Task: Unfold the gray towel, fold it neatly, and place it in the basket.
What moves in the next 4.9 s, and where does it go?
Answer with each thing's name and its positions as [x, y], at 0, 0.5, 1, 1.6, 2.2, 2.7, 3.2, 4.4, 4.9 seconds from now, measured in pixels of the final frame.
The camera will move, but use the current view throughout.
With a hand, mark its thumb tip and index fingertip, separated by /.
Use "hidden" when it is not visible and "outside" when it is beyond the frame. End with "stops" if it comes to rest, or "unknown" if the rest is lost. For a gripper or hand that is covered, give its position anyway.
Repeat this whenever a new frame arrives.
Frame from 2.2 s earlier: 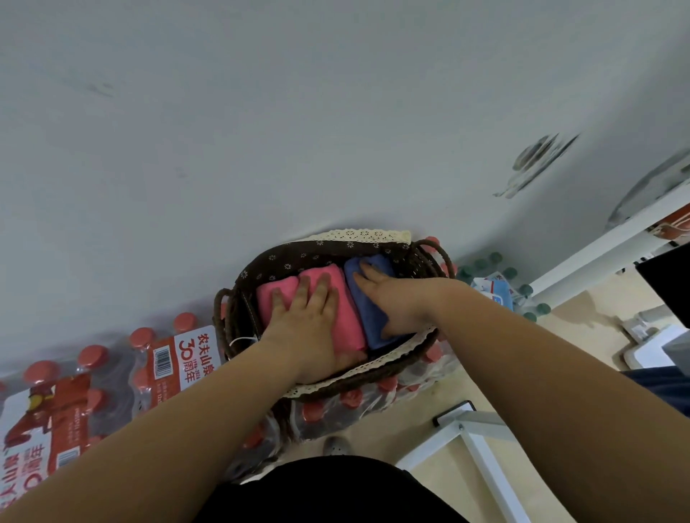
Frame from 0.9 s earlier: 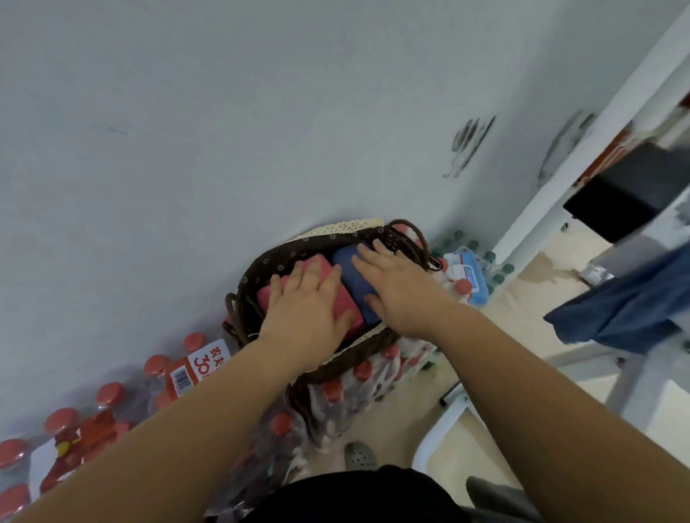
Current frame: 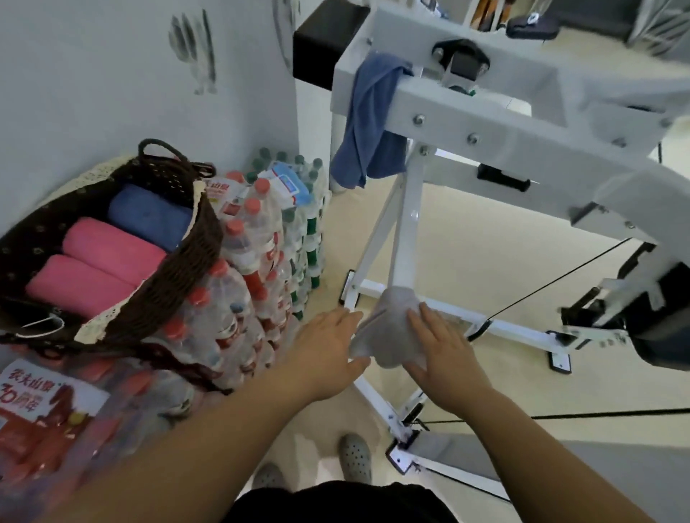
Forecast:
gray towel: [388, 329] [378, 330] [381, 322] [245, 422] outside outside outside outside outside
left hand: [369, 352]/[360, 310] [396, 301]/[392, 294] [377, 322]/[370, 330] [192, 495]/[176, 510] outside outside outside outside outside
right hand: [402, 356]/[411, 306] [410, 351]/[413, 310] [406, 365]/[402, 343] [237, 440]/[244, 437] outside outside outside outside outside

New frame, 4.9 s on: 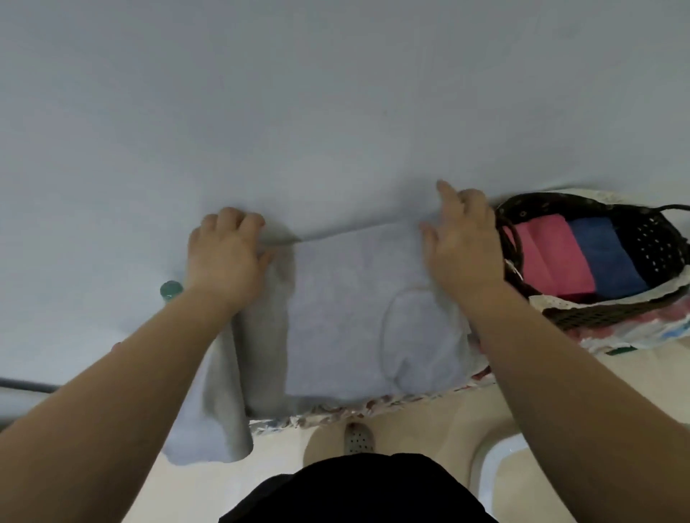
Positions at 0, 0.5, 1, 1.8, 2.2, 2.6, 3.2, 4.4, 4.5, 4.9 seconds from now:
gray towel: [334, 324] [305, 329] [309, 328] [322, 334] [279, 338] [251, 340] [267, 341] [218, 353] [222, 350] [285, 340]
left hand: [268, 251]/[254, 233] [357, 329]/[331, 284] [350, 318]/[325, 280] [139, 368]/[144, 376] [127, 327]/[142, 349] [125, 326]/[132, 312] [151, 398]/[164, 382] [103, 438]/[131, 426] [119, 438]/[142, 422] [240, 417]/[232, 410]
right hand: [428, 226]/[442, 194] [378, 309]/[401, 265] [362, 306]/[385, 259] [254, 350]/[264, 296] [254, 347]/[268, 301] [161, 329]/[198, 293] [167, 354]/[174, 348] [108, 296]/[120, 298] [112, 283]/[104, 285] [228, 251]/[219, 248]

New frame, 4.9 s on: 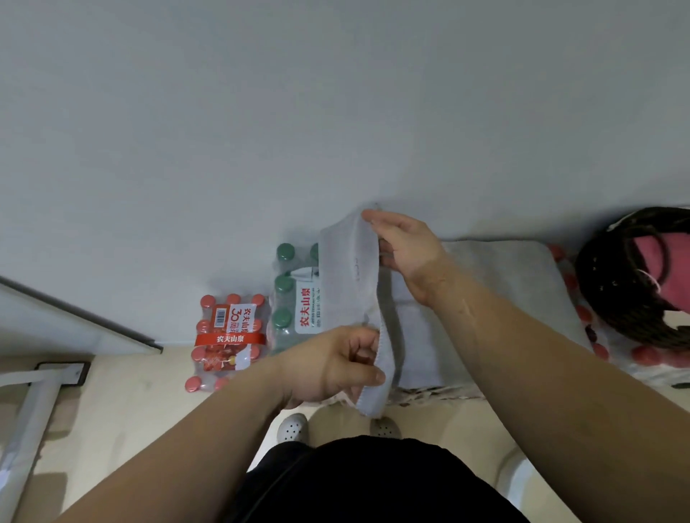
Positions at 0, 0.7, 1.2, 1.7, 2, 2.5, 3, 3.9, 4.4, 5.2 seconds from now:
gray towel: [431, 313] [476, 310] [498, 297] [501, 307] [503, 317] [502, 314] [502, 314] [331, 319] [333, 319] [367, 318]
left hand: [380, 378]/[378, 370] [477, 363]/[480, 362] [542, 357]/[559, 350] [534, 350]/[547, 348] [438, 338]/[434, 349] [451, 366]/[438, 375] [446, 366]/[438, 376] [230, 381]/[229, 377] [279, 355]/[263, 361] [370, 363]/[361, 369]
right hand: [370, 221]/[361, 217] [468, 263]/[461, 248] [513, 254]/[503, 218] [502, 280]/[510, 246] [440, 279]/[429, 248] [430, 289]/[418, 266] [416, 273]/[424, 260] [213, 296]/[242, 255] [333, 284]/[352, 262] [385, 293]/[387, 258]

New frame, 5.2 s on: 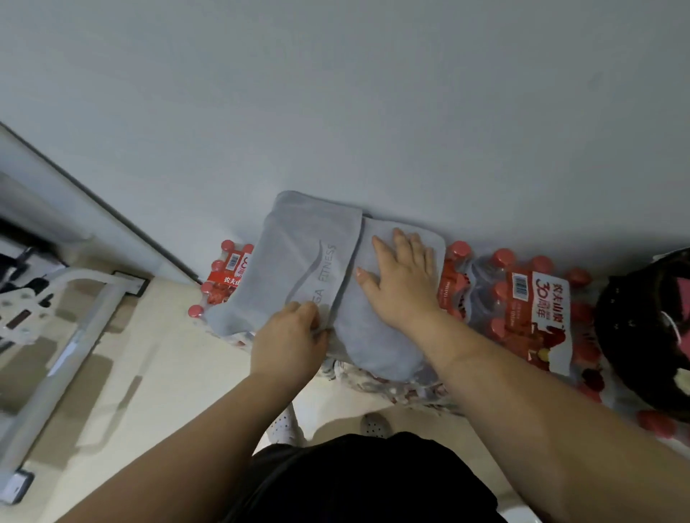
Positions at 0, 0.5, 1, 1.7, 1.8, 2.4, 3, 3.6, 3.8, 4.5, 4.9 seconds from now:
gray towel: [334, 286] [334, 286] [339, 286] [357, 290] [355, 288] [355, 290] [344, 306] [353, 310] [352, 312] [322, 353] [362, 413]
left hand: [325, 329]/[312, 330] [310, 336]/[309, 337] [365, 357]/[369, 353] [405, 365]/[403, 367] [414, 366]/[408, 374] [346, 323]/[328, 277] [305, 375]/[304, 347] [312, 245]/[324, 243] [310, 248]/[320, 246] [243, 281]/[265, 293] [253, 333]/[252, 342]
right hand: [359, 267]/[377, 235] [334, 240]/[349, 237] [407, 233]/[410, 222] [433, 264]/[439, 244] [427, 276]/[438, 255] [368, 297]/[393, 251] [364, 359]/[380, 313] [419, 282]/[434, 269] [419, 282]/[429, 281] [422, 358]/[427, 354] [500, 411]/[491, 419]

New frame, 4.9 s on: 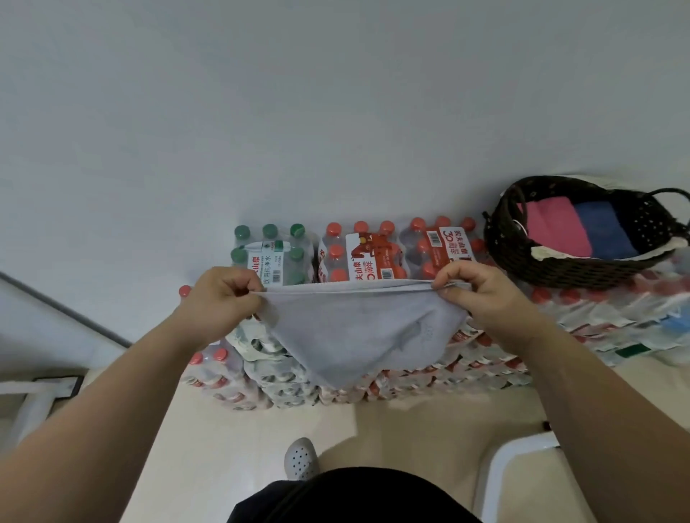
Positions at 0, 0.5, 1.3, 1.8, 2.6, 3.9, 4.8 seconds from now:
gray towel: [356, 327] [362, 340] [311, 299] [307, 272] [303, 264] [304, 280] [310, 263]
left hand: [257, 303]/[259, 308] [264, 305]/[256, 315] [240, 258]/[240, 256] [244, 211]/[250, 208] [224, 262]/[227, 254] [286, 276]/[269, 247] [282, 263]/[270, 235]
right hand: [439, 291]/[434, 292] [455, 313]/[456, 300] [377, 251]/[373, 250] [367, 209]/[365, 207] [372, 258]/[369, 248] [314, 267]/[339, 240] [301, 256]/[320, 223]

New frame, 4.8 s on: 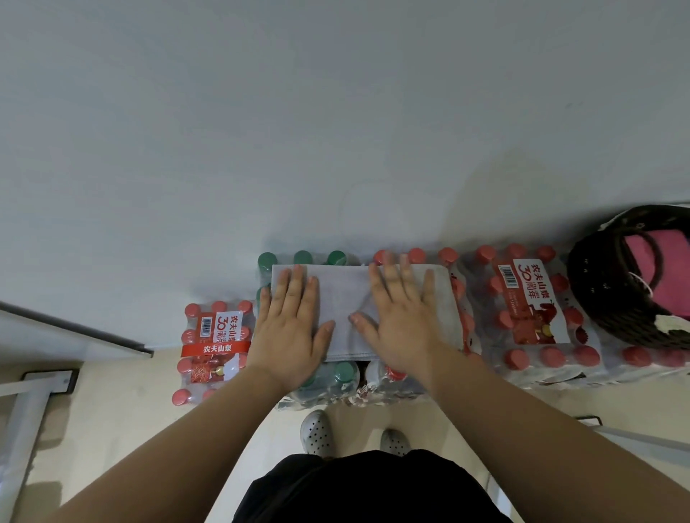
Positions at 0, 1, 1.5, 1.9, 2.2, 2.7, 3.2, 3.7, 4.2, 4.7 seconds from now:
gray towel: [361, 313] [357, 312] [365, 312] [373, 310] [413, 304] [414, 298] [414, 304] [414, 304] [406, 305] [420, 289]
left hand: [331, 318]/[310, 275] [280, 309]/[288, 289] [286, 316]/[275, 313] [304, 313]/[302, 286] [390, 287]/[378, 233] [452, 316]/[449, 294] [465, 319]/[440, 267] [395, 306]/[378, 270] [399, 304]/[391, 263] [409, 285]/[410, 239]
right hand: [355, 309]/[375, 260] [329, 323]/[360, 276] [330, 323]/[361, 275] [344, 317]/[369, 270] [429, 299]/[434, 265] [460, 317]/[443, 288] [463, 328]/[451, 279] [429, 323]/[435, 274] [414, 325]/[411, 273] [425, 363]/[404, 306]

